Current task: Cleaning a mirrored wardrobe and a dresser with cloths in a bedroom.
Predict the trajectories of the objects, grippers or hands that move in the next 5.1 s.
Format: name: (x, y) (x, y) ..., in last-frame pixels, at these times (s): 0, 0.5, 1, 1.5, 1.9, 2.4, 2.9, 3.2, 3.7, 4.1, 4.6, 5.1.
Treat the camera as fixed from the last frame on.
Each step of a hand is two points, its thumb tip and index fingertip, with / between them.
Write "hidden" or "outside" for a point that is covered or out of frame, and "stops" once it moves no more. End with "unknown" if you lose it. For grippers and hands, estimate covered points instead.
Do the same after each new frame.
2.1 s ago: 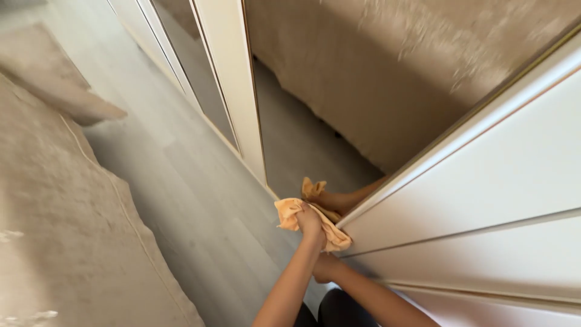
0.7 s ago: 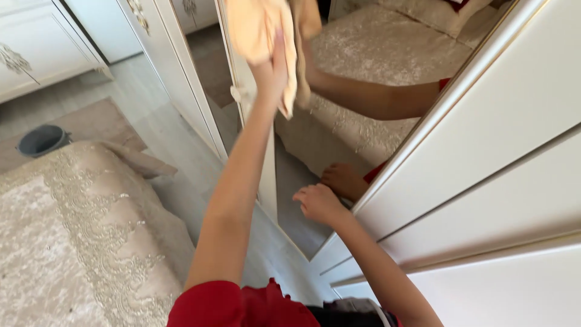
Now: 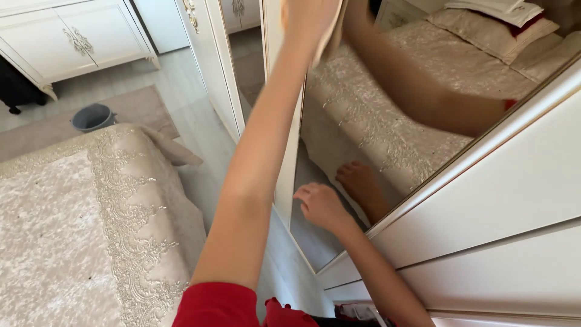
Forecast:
orange cloth: hidden hidden hidden (336, 147) (244, 226) (182, 274) (179, 243) (195, 245) (127, 287) (127, 287) (114, 318) outside
yellow cloth: hidden hidden hidden outside outside outside (87, 303) (71, 301) outside outside outside outside
right hand: (305, 201)/(298, 196) (323, 177)/(317, 169) (322, 184)/(313, 173) (312, 208)/(314, 206) (273, 215)/(269, 215) (179, 261)/(172, 260) (172, 227)/(177, 228) (172, 234)/(173, 228) (101, 241)/(90, 236) (72, 275)/(73, 272) (39, 323)/outside outside

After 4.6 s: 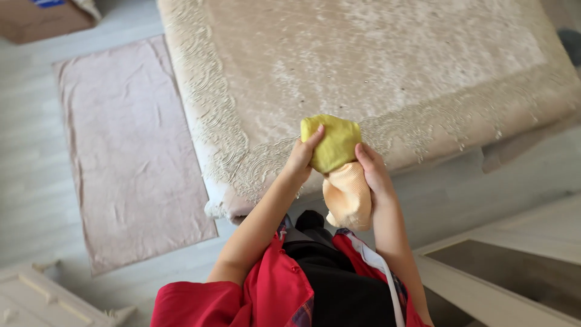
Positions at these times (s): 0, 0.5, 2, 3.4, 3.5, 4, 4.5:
orange cloth: (348, 195) (319, 197) outside outside outside hidden hidden
yellow cloth: (330, 142) (294, 141) outside outside outside hidden outside
left hand: (320, 127)/(326, 127) (288, 132)/(300, 135) outside unknown
right hand: (358, 147)/(345, 145) (314, 144)/(306, 134) outside outside outside unknown

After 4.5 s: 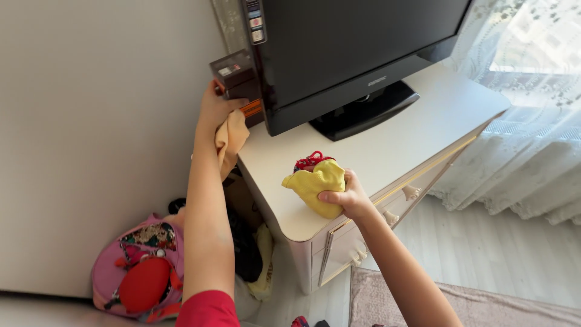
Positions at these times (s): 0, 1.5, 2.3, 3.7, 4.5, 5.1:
orange cloth: (231, 139) outside outside (422, 114) (494, 143) (468, 151)
yellow cloth: (317, 186) outside outside (453, 104) (518, 86) (458, 101)
red looped hair ties: (311, 161) outside outside hidden hidden hidden
dark box with orange stripe: (239, 86) outside outside hidden hidden hidden
left hand: (247, 101)/(224, 82) outside outside (449, 85)/(443, 87) (521, 110)/(480, 96) (431, 102)/(438, 100)
right hand: (323, 196)/(313, 174) outside outside (455, 104)/(458, 102) (533, 39)/(522, 42) (508, 88)/(482, 94)

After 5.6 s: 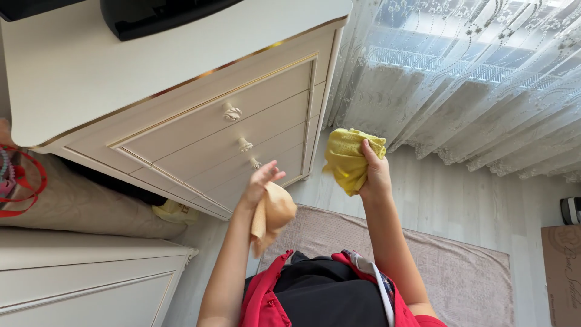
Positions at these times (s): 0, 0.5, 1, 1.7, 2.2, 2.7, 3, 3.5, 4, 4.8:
orange cloth: (271, 215) (295, 210) (300, 215) (292, 199) (168, 198) (21, 197) (32, 191) (77, 191) (92, 190) (81, 182)
yellow cloth: (352, 159) (316, 159) (305, 156) (308, 141) (243, 127) (54, 154) (163, 92) (72, 137) (316, 34) (201, 99)
left hand: (272, 169)/(278, 160) (289, 149)/(306, 148) (283, 145)/(312, 146) (284, 144)/(301, 148) (162, 160)/(161, 155) (25, 176)/(22, 155) (42, 166)/(27, 152) (49, 161)/(35, 146) (34, 173)/(34, 157) (58, 149)/(55, 136)
right hand: (365, 141)/(354, 136) (340, 140)/(342, 136) (337, 154)/(302, 151) (314, 145)/(312, 133) (237, 135)/(247, 113) (70, 167)/(49, 155) (154, 100)/(154, 85) (86, 137)/(71, 134) (300, 41)/(306, 27) (190, 107)/(204, 94)

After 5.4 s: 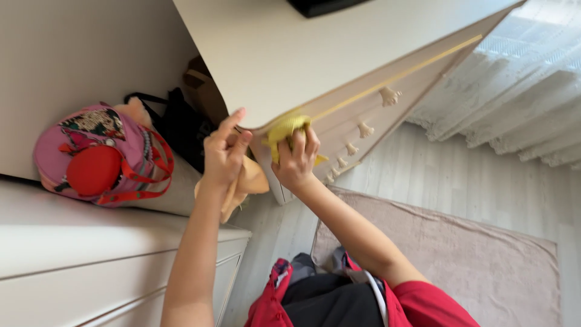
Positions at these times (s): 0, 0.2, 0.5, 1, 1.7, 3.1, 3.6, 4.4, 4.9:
orange cloth: (241, 184) (246, 180) (248, 179) (237, 170) (333, 141) (345, 132) (337, 132) (327, 146) (293, 191)
yellow cloth: (289, 134) (288, 168) (279, 133) (277, 134) (433, 65) (443, 94) (397, 94) (354, 103) (285, 139)
left hand: (249, 131)/(243, 111) (250, 130)/(243, 112) (251, 128)/(243, 109) (251, 131)/(234, 111) (326, 98)/(322, 81) (332, 87)/(328, 74) (335, 85)/(334, 69) (324, 93)/(320, 71) (273, 158)/(261, 148)
right hand: (278, 152)/(278, 134) (280, 165)/(279, 159) (271, 149)/(275, 136) (276, 143)/(272, 134) (422, 73)/(425, 73) (458, 92)/(447, 75) (385, 95)/(400, 78) (338, 111)/(359, 93) (286, 143)/(279, 135)

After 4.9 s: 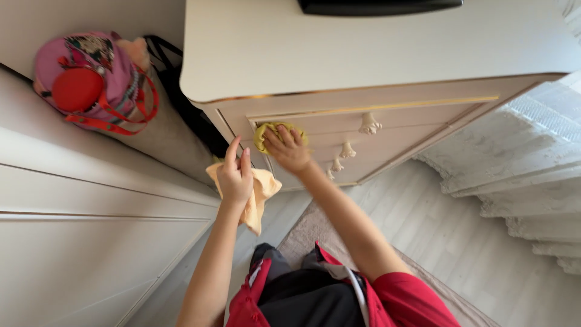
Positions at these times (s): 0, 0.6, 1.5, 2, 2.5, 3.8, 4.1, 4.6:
orange cloth: (254, 191) (258, 194) (261, 192) (260, 192) (256, 190) (261, 192) (261, 194) (275, 190)
yellow cloth: (277, 137) (298, 143) (334, 146) (298, 139) (296, 122) (336, 129) (395, 130) (368, 170)
left hand: (247, 151)/(239, 136) (253, 156)/(251, 148) (260, 155)/(259, 147) (255, 152)/(255, 145) (255, 158)/(254, 153) (262, 157)/(257, 155) (261, 160)/(254, 158) (260, 167)/(254, 163)
right hand: (277, 142)/(271, 131) (293, 144)/(272, 142) (335, 141)/(356, 136) (323, 130)/(324, 125) (277, 138)/(291, 117) (301, 124)/(288, 118) (380, 142)/(379, 141) (365, 169)/(373, 165)

